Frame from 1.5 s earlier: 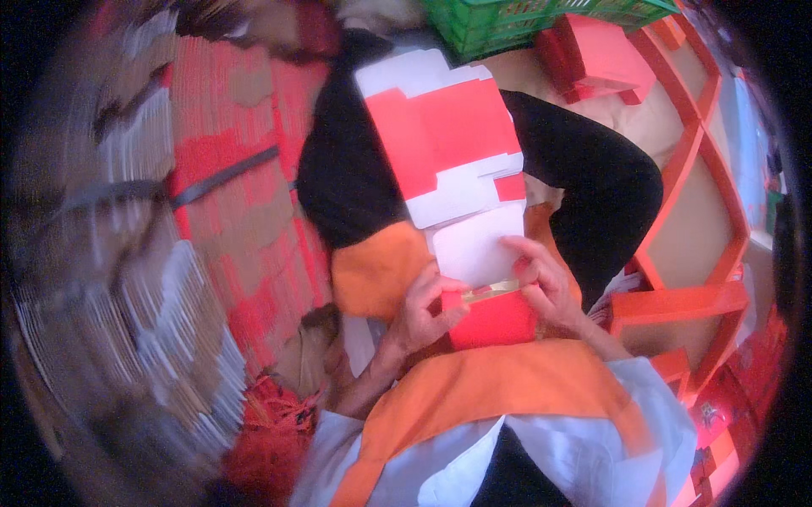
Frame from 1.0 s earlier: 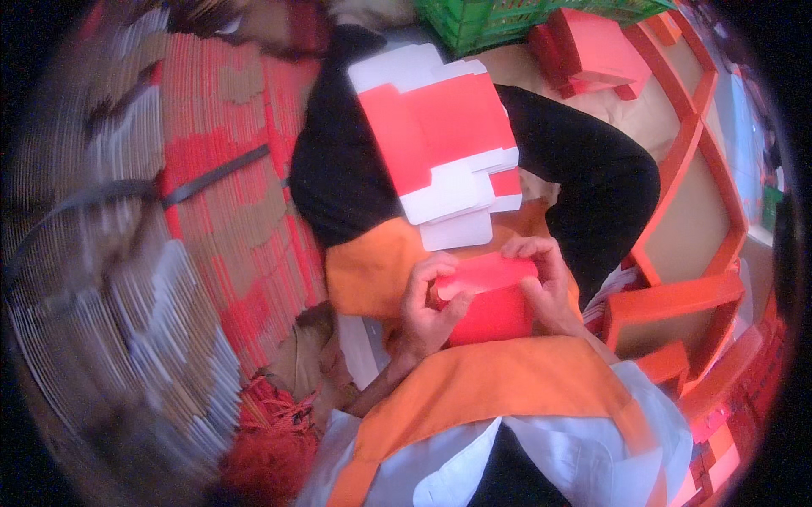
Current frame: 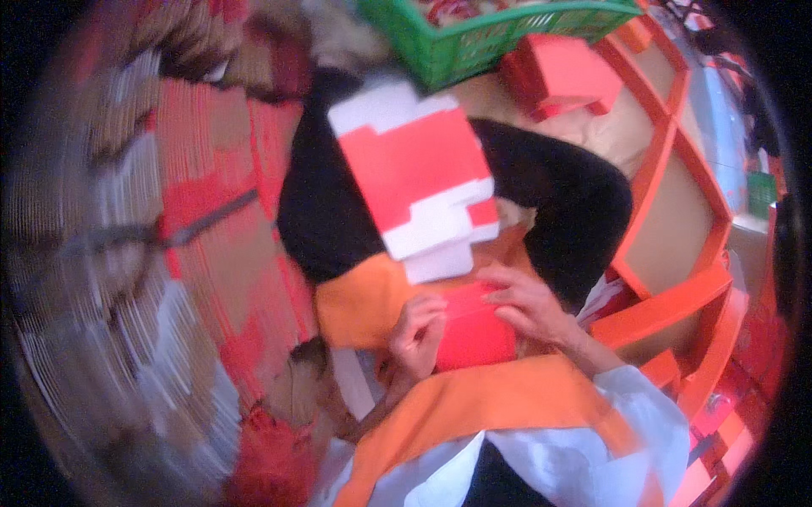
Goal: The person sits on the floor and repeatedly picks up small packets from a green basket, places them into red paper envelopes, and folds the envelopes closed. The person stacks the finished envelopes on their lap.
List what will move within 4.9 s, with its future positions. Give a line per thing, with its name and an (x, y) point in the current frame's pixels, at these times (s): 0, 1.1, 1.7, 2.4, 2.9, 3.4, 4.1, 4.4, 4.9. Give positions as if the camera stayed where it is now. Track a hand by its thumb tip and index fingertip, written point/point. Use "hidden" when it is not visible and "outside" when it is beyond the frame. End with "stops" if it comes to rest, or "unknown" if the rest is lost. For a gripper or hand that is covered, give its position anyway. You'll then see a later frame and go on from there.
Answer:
red paper envelope box: (472, 327) (587, 58) stops
red paper envelope box: (416, 162) (412, 166) (469, 202) (432, 231) (462, 323) (469, 308) (472, 307) (478, 305) (464, 275)
left hand: (443, 317)/(441, 316) (382, 194)/(369, 191) (409, 232)/(416, 240) (414, 253)/(411, 241) (443, 318)/(425, 277) (443, 295)/(423, 284) (440, 289)/(438, 276) (446, 299)/(442, 285) (439, 274)/(415, 229)
right hand: (499, 311)/(491, 300) (526, 194)/(514, 173) (497, 224)/(484, 204) (502, 302)/(490, 301) (480, 307)/(481, 291) (490, 272)/(490, 243) (493, 262)/(485, 262) (497, 255)/(487, 259) (496, 204)/(488, 203)

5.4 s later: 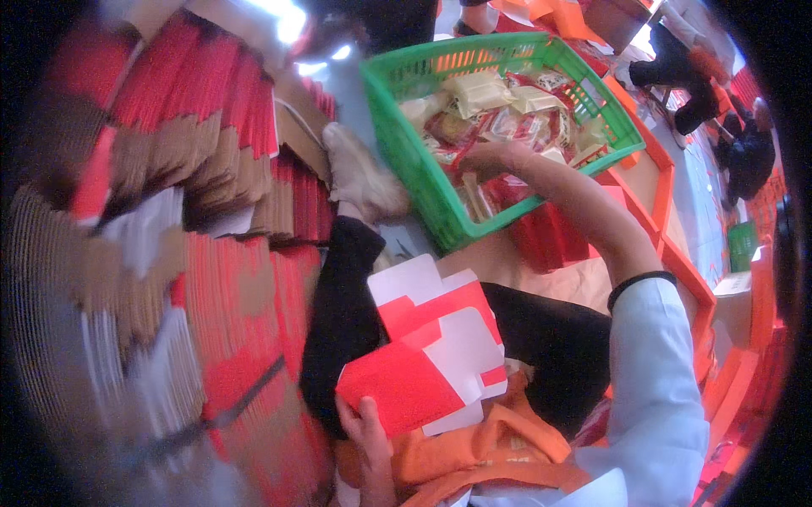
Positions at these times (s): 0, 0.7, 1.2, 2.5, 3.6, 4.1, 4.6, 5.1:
red paper envelope box: (400, 384) (408, 381) (437, 389) (484, 486) (485, 483) (490, 475) (633, 223) (621, 226)
wrapped pastry packet: (480, 177) (548, 173) (521, 339) (475, 459) hidden hidden hidden hidden
left hand: (362, 396)/(347, 378) (367, 389)/(356, 371) (399, 400)/(380, 379) (449, 469)/(452, 460) (454, 463)/(454, 456) (454, 457)/(455, 453) (431, 360)/(385, 342) (419, 351)/(387, 340)
right hand: (476, 177)/(465, 171) (593, 124)/(577, 121) (551, 292)/(547, 290) (503, 451)/(512, 449) (504, 443)/(498, 443) (507, 446)/(501, 442) (667, 240)/(654, 225) (547, 347)/(550, 320)

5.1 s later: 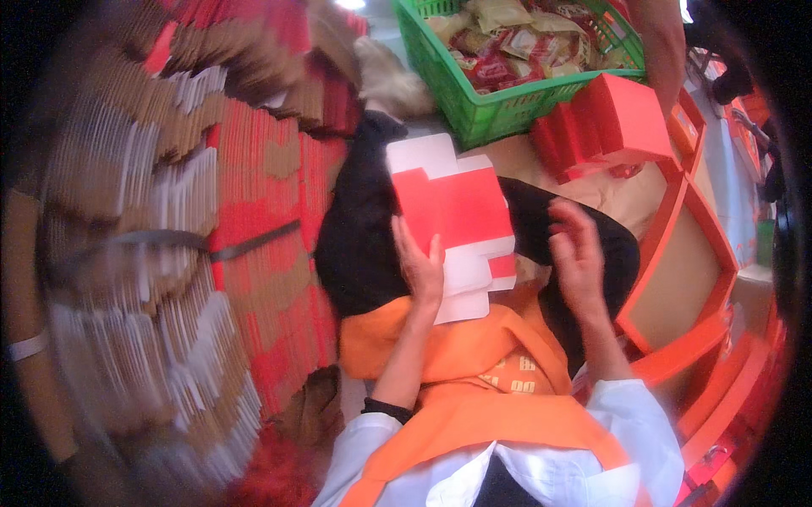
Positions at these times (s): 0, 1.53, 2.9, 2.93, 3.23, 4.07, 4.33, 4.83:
red paper envelope box: (453, 209) (478, 338) (483, 364) (484, 362) (483, 365) (486, 369) (481, 368) (402, 251)
left hand: (434, 236)/(403, 220) (455, 352)/(437, 318) (455, 351)/(448, 342) (455, 351)/(445, 342) (464, 341)/(456, 326) (460, 339)/(459, 337) (470, 347)/(456, 333) (358, 259)/(345, 241)
right hand: (559, 236)/(562, 208) (504, 318)/(508, 270) (516, 330)/(519, 321) (515, 331)/(518, 318) (508, 334)/(509, 323) (514, 329)/(503, 335) (501, 337)/(495, 333) (492, 39)/(491, 40)

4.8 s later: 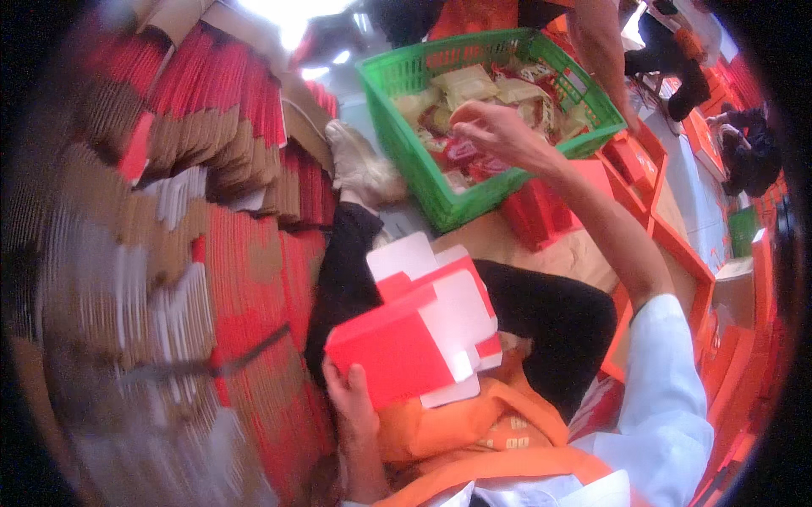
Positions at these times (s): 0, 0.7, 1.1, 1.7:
red paper envelope box: (391, 352) (396, 352) (406, 353) (371, 342)
wrapped pastry packet: hidden (438, 121) (443, 126) (457, 134)
left hand: (350, 364)/(334, 345) (361, 370)/(352, 354) (375, 375)/(359, 359) (343, 365)/(328, 351)
right hand: (460, 132)/(458, 130) (440, 121)/(444, 116) (432, 150)/(432, 142) (472, 122)/(475, 99)

